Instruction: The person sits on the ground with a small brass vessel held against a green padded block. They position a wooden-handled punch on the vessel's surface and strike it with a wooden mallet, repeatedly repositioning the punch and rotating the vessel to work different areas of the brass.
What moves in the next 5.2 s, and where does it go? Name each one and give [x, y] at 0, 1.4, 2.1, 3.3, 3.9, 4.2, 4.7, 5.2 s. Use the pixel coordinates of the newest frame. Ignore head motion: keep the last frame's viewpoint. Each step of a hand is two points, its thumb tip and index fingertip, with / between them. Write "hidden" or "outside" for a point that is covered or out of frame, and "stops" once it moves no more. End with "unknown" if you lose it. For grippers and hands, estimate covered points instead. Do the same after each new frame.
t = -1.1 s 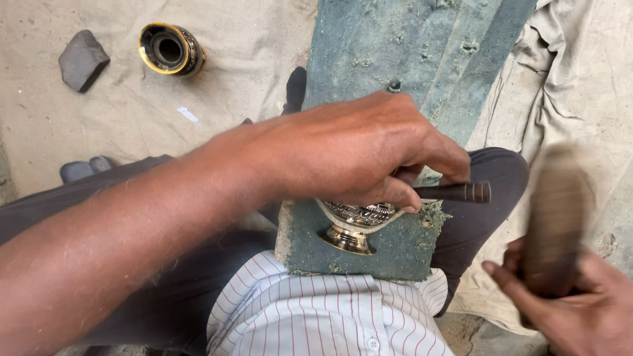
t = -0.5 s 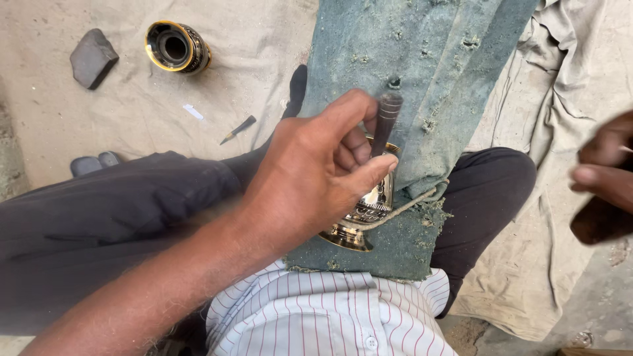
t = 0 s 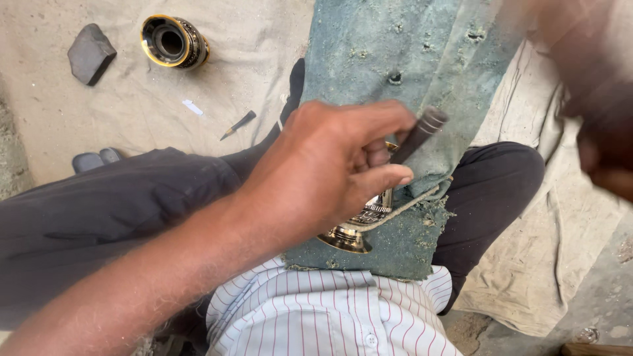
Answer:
dark-handled engraving punch: [408, 147] [440, 190] [387, 145] [436, 149] [337, 78] [344, 85] [376, 107] [368, 107]
long wooden mallet stick: [593, 84] [525, 210] [598, 203] [528, 154] [457, 198] [436, 186] [473, 193] [491, 193]
engraved footed brass vessel: [364, 205] [364, 205] [364, 205] [364, 205] [348, 188] [351, 185] [357, 195] [351, 196]
left hand: [404, 172]/[410, 149] [422, 206]/[468, 178] [398, 159]/[383, 147] [432, 183]/[445, 148] [359, 90]/[350, 62] [363, 102]/[354, 76] [394, 131]/[390, 101] [389, 130]/[388, 100]
right hand: [566, 149]/[571, 118] [492, 249]/[504, 233] [550, 158]/[549, 141] [501, 230]/[511, 203] [393, 252]/[402, 209] [398, 239]/[400, 203] [427, 245]/[428, 207] [431, 256]/[437, 221]

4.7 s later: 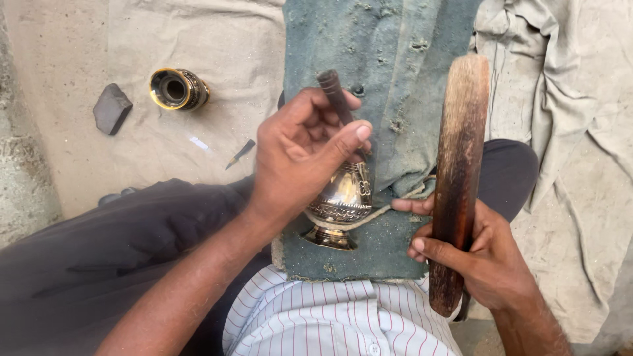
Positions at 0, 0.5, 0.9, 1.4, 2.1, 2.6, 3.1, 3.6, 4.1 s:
dark-handled engraving punch: [344, 113] [337, 114] [399, 133] [402, 141] [383, 123] [409, 148] [391, 134] [357, 113] [386, 127]
long wooden mallet stick: [458, 185] [475, 182] [534, 166] [495, 162] [581, 152] [506, 186] [573, 147] [521, 75] [541, 136]
left hand: [363, 132]/[357, 106] [358, 131]/[355, 105] [406, 157]/[425, 105] [405, 163]/[425, 120] [381, 154]/[391, 109] [396, 168]/[424, 134] [390, 157]/[414, 109] [361, 139]/[358, 110] [388, 152]/[403, 117]
right hand: [422, 241]/[419, 205] [427, 251]/[429, 216] [463, 230]/[483, 186] [484, 222]/[492, 178] [530, 167]/[545, 141] [497, 249]/[505, 223] [516, 218]/[546, 166] [542, 135]/[548, 97] [533, 197]/[547, 146]

